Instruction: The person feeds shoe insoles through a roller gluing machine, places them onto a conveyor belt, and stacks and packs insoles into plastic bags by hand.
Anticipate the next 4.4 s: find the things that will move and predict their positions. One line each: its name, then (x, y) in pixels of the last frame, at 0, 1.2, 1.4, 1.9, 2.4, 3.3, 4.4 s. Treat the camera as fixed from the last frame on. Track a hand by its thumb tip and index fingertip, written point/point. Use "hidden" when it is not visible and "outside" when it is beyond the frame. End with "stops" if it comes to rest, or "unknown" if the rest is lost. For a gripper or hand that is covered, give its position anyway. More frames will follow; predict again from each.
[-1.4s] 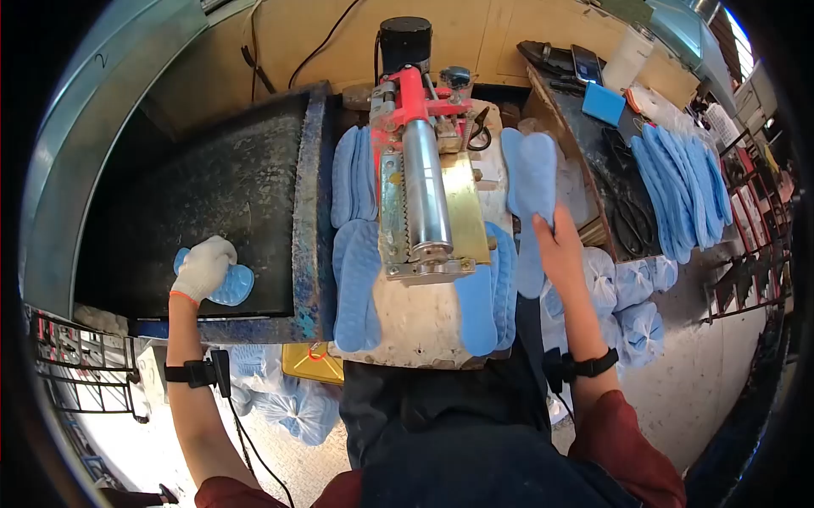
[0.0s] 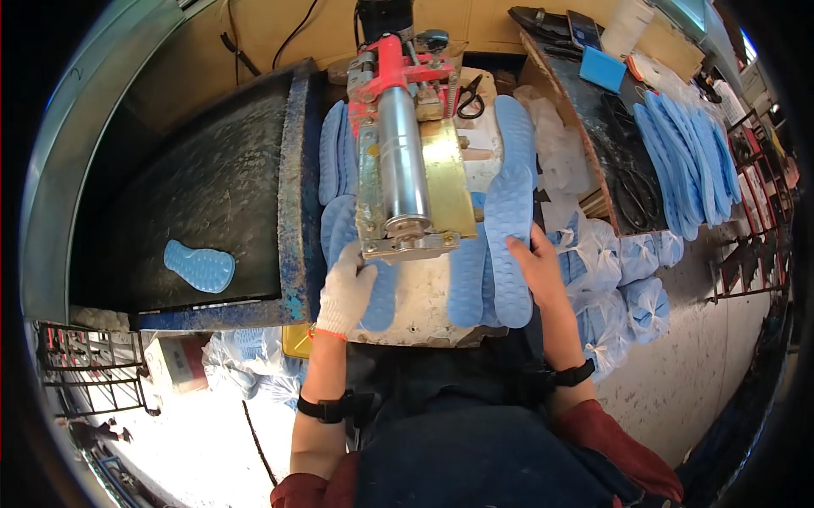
blue insole: (510, 244) (495, 208) (492, 207) (461, 161) (403, 179) (271, 287) (172, 227)
blue insole: hidden hidden (491, 279) (491, 279) (491, 279) (491, 279) (496, 247)
left hand: (371, 271)/(363, 250) (286, 263)/(262, 240) (281, 265)/(265, 244) (242, 225)/(271, 149) (336, 172)/(335, 136) (218, 281)/(264, 253) (211, 301)/(200, 272)
right hand: (510, 239)/(506, 222) (483, 243)/(485, 224) (488, 236)/(490, 215) (518, 181)/(486, 149) outside outside (469, 256)/(488, 223)

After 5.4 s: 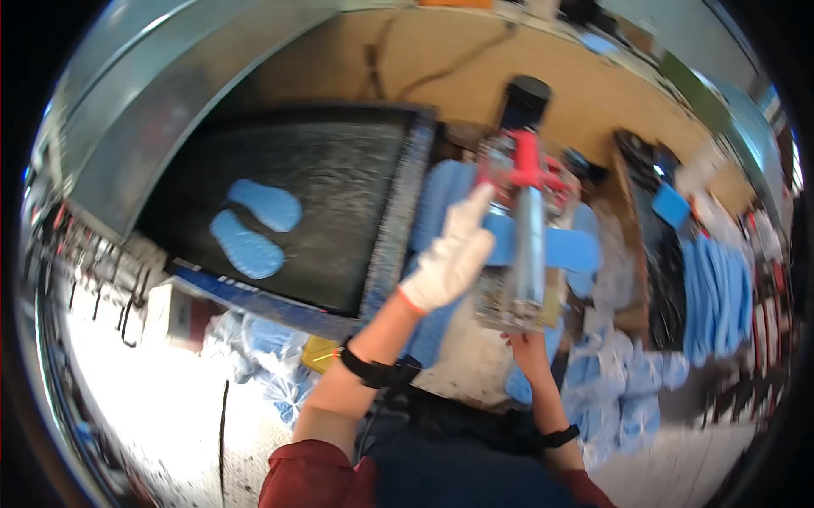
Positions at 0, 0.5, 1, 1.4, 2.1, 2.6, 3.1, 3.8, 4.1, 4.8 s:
blue insole: (534, 246) (441, 268) (320, 175) (291, 165) (273, 166) stops
blue insole: (534, 362) (534, 362) (501, 359) (595, 271) (569, 250) (455, 266) (323, 156) (297, 134) stops
blue insole: hidden hidden hidden (536, 353) (542, 347) (528, 363) (526, 371) (595, 293) (550, 253) (493, 247)
left hand: (483, 235)/(482, 190) (425, 270)/(439, 237) (296, 164)/(308, 158) (292, 131)/(290, 129) (498, 191)/(490, 172) (437, 257)/(461, 253) (297, 137)/(316, 132) (331, 210)/(351, 190) (498, 218)/(497, 175) (457, 243)/(466, 220)
right hand: (509, 328)/(508, 318) (447, 304)/(464, 280) (521, 321)/(528, 302) (595, 297)/(598, 274) (550, 337)/(571, 316) (529, 346)/(552, 317) (531, 349)/(539, 327) (596, 303)/(602, 282) (589, 284)/(589, 256) (486, 333)/(484, 326)

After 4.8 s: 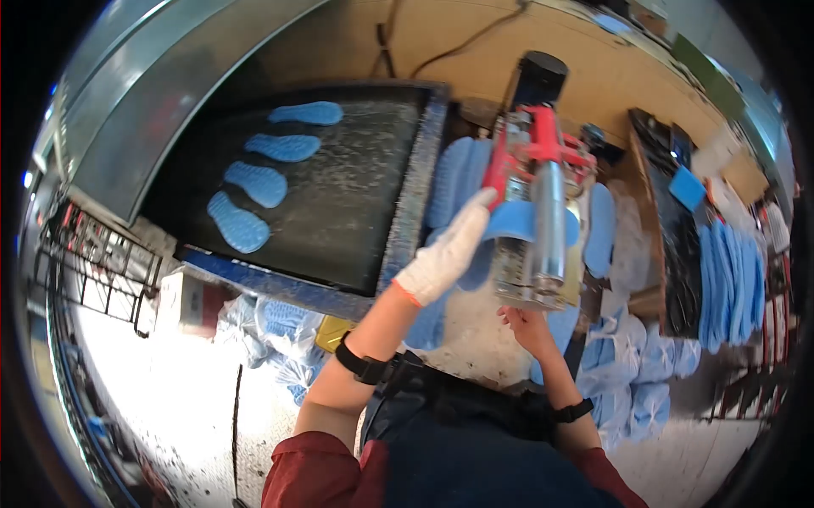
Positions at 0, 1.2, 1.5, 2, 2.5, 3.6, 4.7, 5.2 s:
blue insole: (511, 222) (335, 225) (313, 222) stops
blue insole: (560, 333) (596, 280) (577, 228) (551, 231) (488, 256) (362, 174) (331, 172) (331, 172)
blue insole: hidden (582, 338) (582, 338) (582, 338) (555, 337) (599, 246) (468, 231) (403, 217)
blue insole: hidden (467, 297) (467, 297) (467, 297) (467, 297) (467, 297) (467, 297) (409, 316)
left hand: (476, 216)/(485, 193) (317, 229)/(308, 211) (471, 197)/(468, 159) (504, 174)/(499, 148) (460, 241)/(482, 226) (324, 159)/(330, 147) (463, 208)/(471, 191) (372, 191)/(426, 194)
right hand: (503, 312)/(502, 305) (593, 287)/(600, 266) (613, 255)/(606, 230) (576, 317)/(593, 302) (564, 313)/(562, 306) (604, 286)/(610, 266) (486, 281)/(487, 267) (476, 284)/(480, 270)

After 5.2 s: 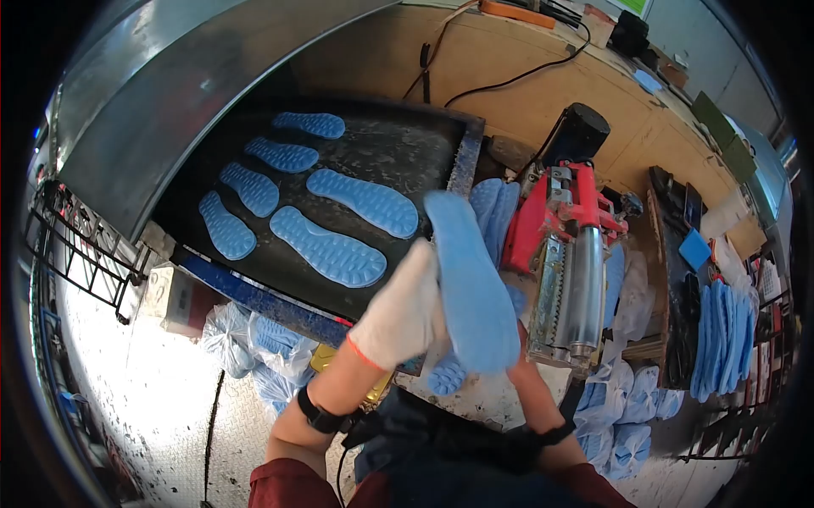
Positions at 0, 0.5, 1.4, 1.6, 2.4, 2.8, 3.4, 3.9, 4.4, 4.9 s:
blue insole: (472, 282) (386, 159) (366, 156) stops
blue insole: (448, 371) (523, 375) (615, 320) (641, 322) (603, 284) (585, 391) (657, 345) (628, 307) (551, 288) (462, 250)
left hand: (432, 243)/(485, 252) (393, 151)/(382, 142) (538, 276)/(561, 254) (528, 306)/(554, 281) (535, 279)/(536, 246) (492, 348)/(494, 301) (513, 366)/(514, 314) (580, 245)/(574, 201) (516, 262)/(525, 255) (430, 206)/(473, 213)
right hand: (492, 330)/(496, 315) (543, 358)/(545, 338) (559, 382)/(549, 375) (557, 377)/(547, 371) (556, 376)/(547, 371) (550, 410)/(545, 390) (641, 355)/(653, 324) (645, 344)/(658, 323) (528, 346)/(534, 325) (523, 350)/(529, 334)

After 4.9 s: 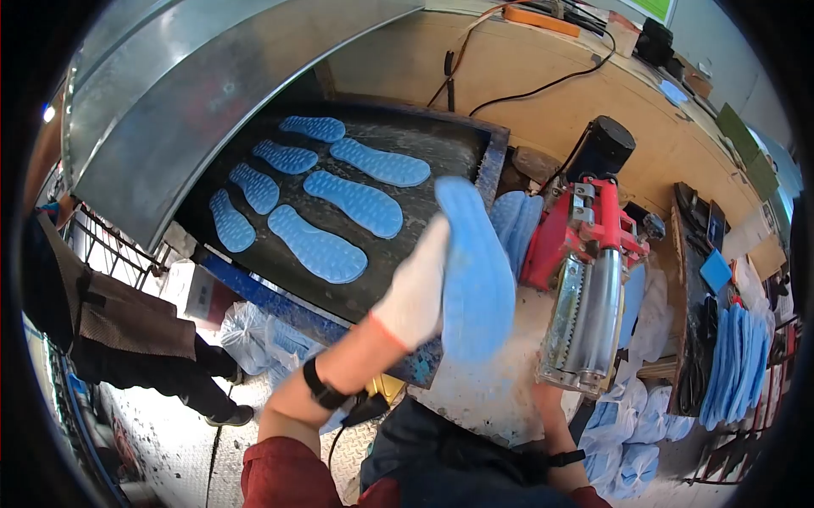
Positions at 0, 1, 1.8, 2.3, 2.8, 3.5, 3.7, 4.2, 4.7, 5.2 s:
blue insole: (473, 273) (408, 141) stops
clear plastic bag of insoles: (633, 420) (633, 420) (599, 405) (610, 410) (583, 418) (572, 448) (610, 433) (615, 408) stops
stack of blue insoles: hidden hidden hidden hidden hidden hidden hidden (608, 428) (578, 390) (573, 385)
left hand: (444, 224)/(489, 232) (462, 328)/(469, 301) (455, 330)/(453, 302) (474, 344)/(459, 333) (468, 343)/(450, 333) (450, 344)/(443, 325) (432, 329)/(420, 308) (597, 428)/(593, 402) (560, 364)/(564, 354) (536, 381)/(543, 351)
right hand: (536, 368)/(543, 351) (532, 364)/(535, 355) (591, 401)/(593, 400) (642, 412)/(647, 412) (616, 407)/(620, 410) (619, 409)/(626, 411) (640, 409)/(639, 406) (615, 439)/(634, 409) (602, 401)/(598, 388) (587, 403)/(596, 382)

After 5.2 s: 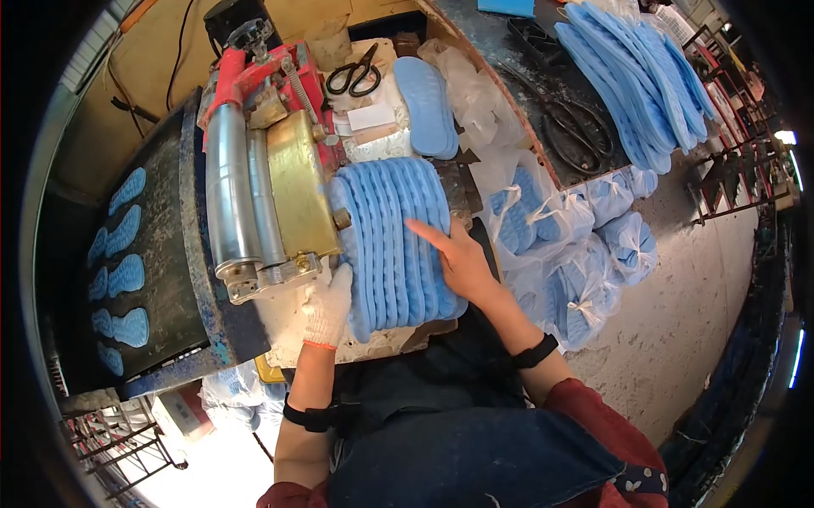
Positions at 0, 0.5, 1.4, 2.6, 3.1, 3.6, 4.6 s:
clear plastic bag of insoles: (528, 213) (528, 213) (528, 213) (528, 213) (528, 213) (517, 231) (526, 227)
stack of blue insoles: (396, 244) (391, 245) (413, 238) (375, 252) (406, 244) (417, 246) (419, 244)
left hand: (343, 273)/(332, 237) (346, 264)/(347, 261) (361, 259)/(347, 227) (334, 254)/(350, 241) (355, 263)/(339, 225) (380, 255)/(362, 230) (380, 255)/(360, 228)
right hand: (440, 247)/(416, 220) (397, 233)/(409, 218) (415, 235)/(403, 225) (443, 263)/(444, 227) (509, 220)/(502, 215) (513, 226)/(535, 213) (525, 220)/(541, 214)

